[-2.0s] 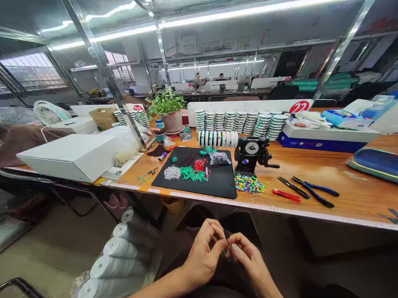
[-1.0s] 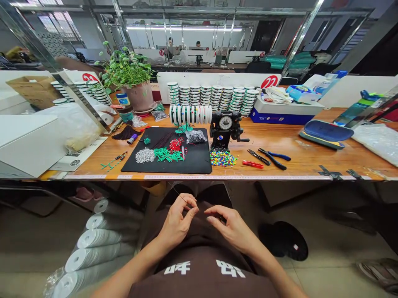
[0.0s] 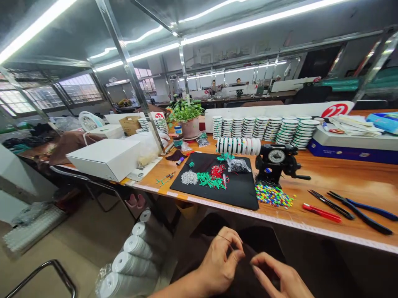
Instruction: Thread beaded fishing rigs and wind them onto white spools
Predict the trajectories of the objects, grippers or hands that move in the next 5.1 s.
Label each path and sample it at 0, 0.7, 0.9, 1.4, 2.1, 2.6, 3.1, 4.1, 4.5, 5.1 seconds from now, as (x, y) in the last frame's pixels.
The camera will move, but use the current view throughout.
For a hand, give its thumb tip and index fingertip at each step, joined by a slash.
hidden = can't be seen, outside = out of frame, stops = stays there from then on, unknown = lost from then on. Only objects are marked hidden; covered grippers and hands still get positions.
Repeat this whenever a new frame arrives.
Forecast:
green and black beaded fishing rig: hidden (252, 250) (250, 248) (252, 251) (251, 256) (261, 264) (257, 262) (268, 267) (276, 297) outside
left hand: (243, 252)/(243, 256) (248, 244)/(248, 248) (248, 244)/(248, 249) (252, 249)/(251, 253) (252, 254)/(246, 254) (193, 191)/(193, 193) (186, 181)/(188, 182) (246, 236)/(245, 237) (245, 236)/(240, 231) (244, 234)/(236, 231)
right hand: (252, 264)/(250, 270) (259, 253)/(251, 257) (256, 255)/(248, 253) (257, 255)/(249, 249) (258, 261)/(252, 262) (259, 261)/(261, 275) (256, 260)/(259, 275) (277, 258)/(277, 268) (288, 283)/(286, 294) (283, 281)/(282, 294)

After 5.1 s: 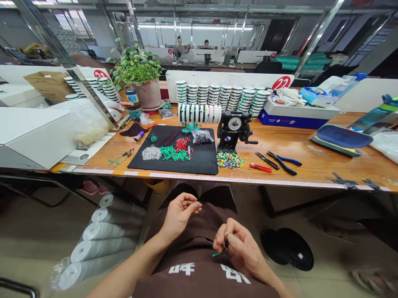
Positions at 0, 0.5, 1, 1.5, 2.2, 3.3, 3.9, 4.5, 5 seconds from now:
green and black beaded fishing rig: (223, 248) (222, 245) (223, 232) (213, 217) (207, 219) (210, 221) (214, 202) (219, 204) (227, 183)
left hand: (203, 203)/(196, 202) (203, 205)/(197, 205) (206, 211)/(201, 210) (208, 214)/(204, 216) (204, 220)/(209, 222) (211, 224)/(206, 227) (209, 211)/(202, 211) (213, 207)/(206, 207) (226, 186)/(217, 188)
right hand: (229, 234)/(229, 241) (230, 231)/(228, 238) (228, 218)/(226, 225) (218, 215)/(216, 220) (214, 224)/(209, 226) (214, 219)/(210, 221) (216, 158)/(212, 157) (224, 170)/(218, 169) (236, 183)/(232, 186)

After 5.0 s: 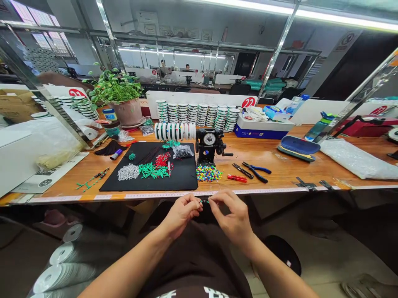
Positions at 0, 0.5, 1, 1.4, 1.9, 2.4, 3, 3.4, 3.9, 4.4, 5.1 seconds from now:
green and black beaded fishing rig: (205, 201) (206, 194) (199, 193) (193, 185) (194, 186) (196, 194) (197, 195) (198, 196) (195, 195) (197, 198) (198, 203)
left hand: (203, 205)/(196, 207) (202, 196)/(196, 198) (201, 195)/(193, 197) (191, 195)/(196, 199) (195, 201)/(194, 203) (199, 193)/(191, 198) (197, 200)/(198, 207) (201, 193)/(193, 199) (196, 194)/(197, 197) (197, 195)/(199, 198) (199, 205)/(197, 203)
right hand: (213, 201)/(209, 204) (200, 209)/(197, 214) (204, 190)/(199, 189) (199, 189)/(194, 192) (196, 182)/(195, 185) (192, 200)/(190, 201) (196, 184)/(194, 189) (197, 199)/(195, 203) (201, 200)/(194, 200) (195, 185)/(196, 188) (199, 211)/(196, 207)

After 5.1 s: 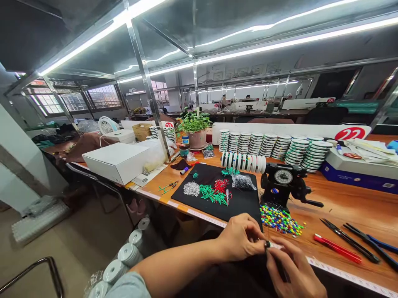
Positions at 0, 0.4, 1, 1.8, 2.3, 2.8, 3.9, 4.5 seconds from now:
green and black beaded fishing rig: (267, 244) (268, 243) (268, 241) (271, 235) (267, 233) hidden (267, 235) (266, 235)
left hand: (268, 248)/(265, 243) (267, 240)/(262, 245) (268, 243)/(264, 242) (267, 231)/(262, 234) (262, 232)/(262, 235) (261, 228)/(263, 233) (267, 235)/(266, 237) (269, 234)/(267, 235)
right hand: (270, 255)/(265, 248) (262, 225)/(260, 229) (271, 253)/(266, 247) (278, 227)/(274, 232) (272, 240)/(264, 238) (264, 215)/(263, 218) (272, 237)/(271, 236) (272, 240)/(270, 243)

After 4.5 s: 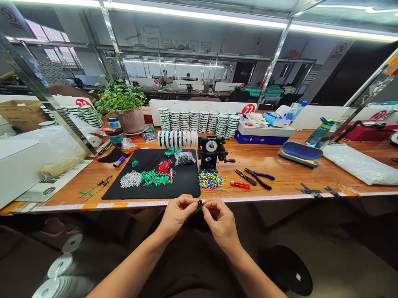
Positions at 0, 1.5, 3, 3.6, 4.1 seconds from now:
right hand: (204, 207)/(203, 210) (201, 208)/(200, 206) (200, 194)/(198, 196) (204, 203)/(197, 198) (205, 199)/(201, 200)

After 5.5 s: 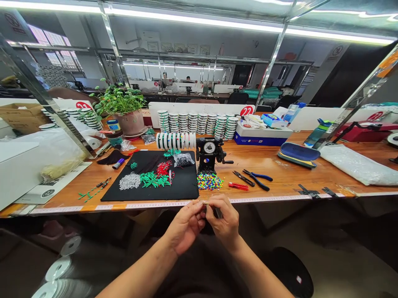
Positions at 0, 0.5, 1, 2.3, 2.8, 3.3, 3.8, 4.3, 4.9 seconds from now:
green and black beaded fishing rig: (205, 210) (206, 212) (198, 218) (196, 225) (194, 221) (195, 221) (194, 220) (188, 217) (188, 219)
left hand: (203, 204)/(202, 205) (202, 209)/(203, 208) (189, 213)/(189, 214) (155, 175)/(159, 177) (186, 224)/(195, 223) (187, 226)/(195, 227) (191, 223)/(195, 221) (188, 228)/(189, 231) (185, 229)/(190, 229)
right hand: (209, 205)/(206, 206) (211, 208)/(208, 209) (203, 222)/(198, 222) (202, 223)/(198, 224) (201, 218)/(196, 221) (201, 218)/(197, 221) (198, 223)/(194, 220) (193, 225)/(195, 225) (191, 224)/(196, 229)

